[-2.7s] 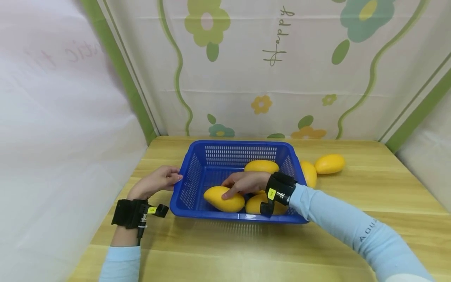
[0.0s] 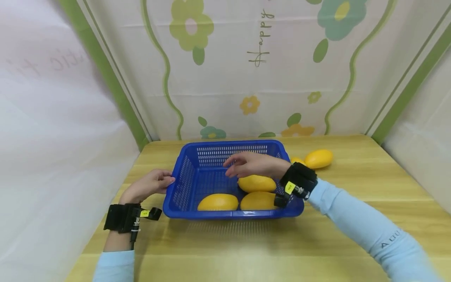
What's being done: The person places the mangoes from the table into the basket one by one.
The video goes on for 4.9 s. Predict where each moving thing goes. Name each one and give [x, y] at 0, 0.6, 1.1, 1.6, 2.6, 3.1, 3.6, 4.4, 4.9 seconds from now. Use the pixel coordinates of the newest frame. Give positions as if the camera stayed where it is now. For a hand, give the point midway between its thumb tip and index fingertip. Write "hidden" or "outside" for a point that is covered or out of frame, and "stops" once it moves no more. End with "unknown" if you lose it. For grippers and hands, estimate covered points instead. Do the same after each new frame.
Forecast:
yellow mango: [297, 161] [297, 161] [297, 161] [297, 161] [297, 161] [299, 176] [302, 183] [308, 177] [310, 174]
right hand: [228, 172] [252, 154] [275, 141] [292, 149] [289, 176] [289, 177] [295, 183] [307, 183] [307, 177]

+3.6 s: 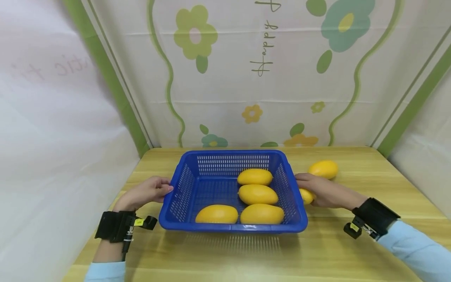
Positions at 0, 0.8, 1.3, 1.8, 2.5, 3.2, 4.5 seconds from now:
yellow mango: [305, 194] [310, 188] [312, 185] [313, 183] [301, 178] [287, 177] [265, 175]
right hand: [298, 195] [310, 195] [311, 188] [310, 181] [301, 176] [288, 172] [267, 170]

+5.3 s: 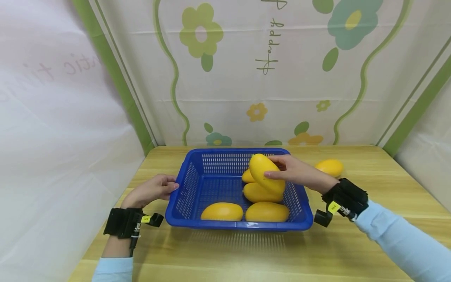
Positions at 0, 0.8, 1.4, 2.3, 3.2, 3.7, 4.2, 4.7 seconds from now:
yellow mango: [267, 175] [255, 177] [249, 176] [235, 174] [227, 177] [225, 180] [223, 185] [223, 188]
right hand: [262, 170] [248, 173] [242, 172] [230, 170] [222, 174] [219, 178] [217, 182] [216, 186]

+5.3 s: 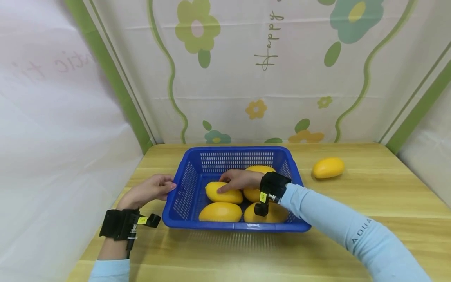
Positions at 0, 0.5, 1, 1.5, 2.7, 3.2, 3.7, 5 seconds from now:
right hand: [217, 190] [218, 189] [220, 179] [233, 172] [270, 166] [282, 162] [295, 159] [324, 164]

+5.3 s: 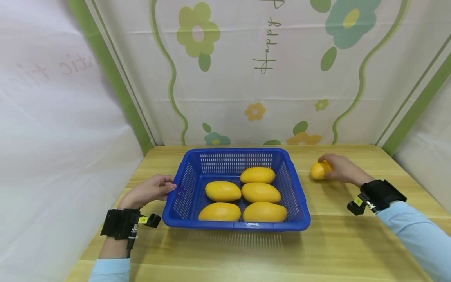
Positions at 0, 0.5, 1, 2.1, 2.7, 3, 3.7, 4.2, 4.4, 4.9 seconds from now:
yellow mango: [324, 169] [323, 168] [320, 166] [320, 160] [319, 162] [318, 163] [317, 164] [315, 163] stops
right hand: [324, 169] [324, 169] [321, 168] [322, 160] [319, 159] [318, 160] [317, 158] stops

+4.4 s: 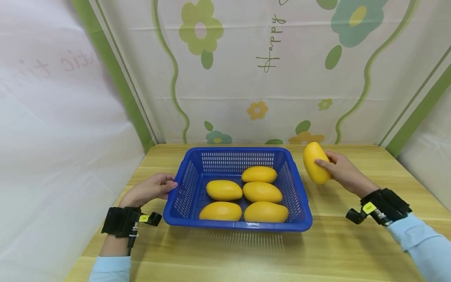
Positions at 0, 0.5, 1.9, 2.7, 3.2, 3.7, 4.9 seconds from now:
yellow mango: [317, 163] [316, 163] [310, 160] [300, 158] [291, 158] [282, 157] [259, 157]
right hand: [318, 158] [317, 157] [310, 154] [298, 151] [288, 153] [279, 152] [255, 152]

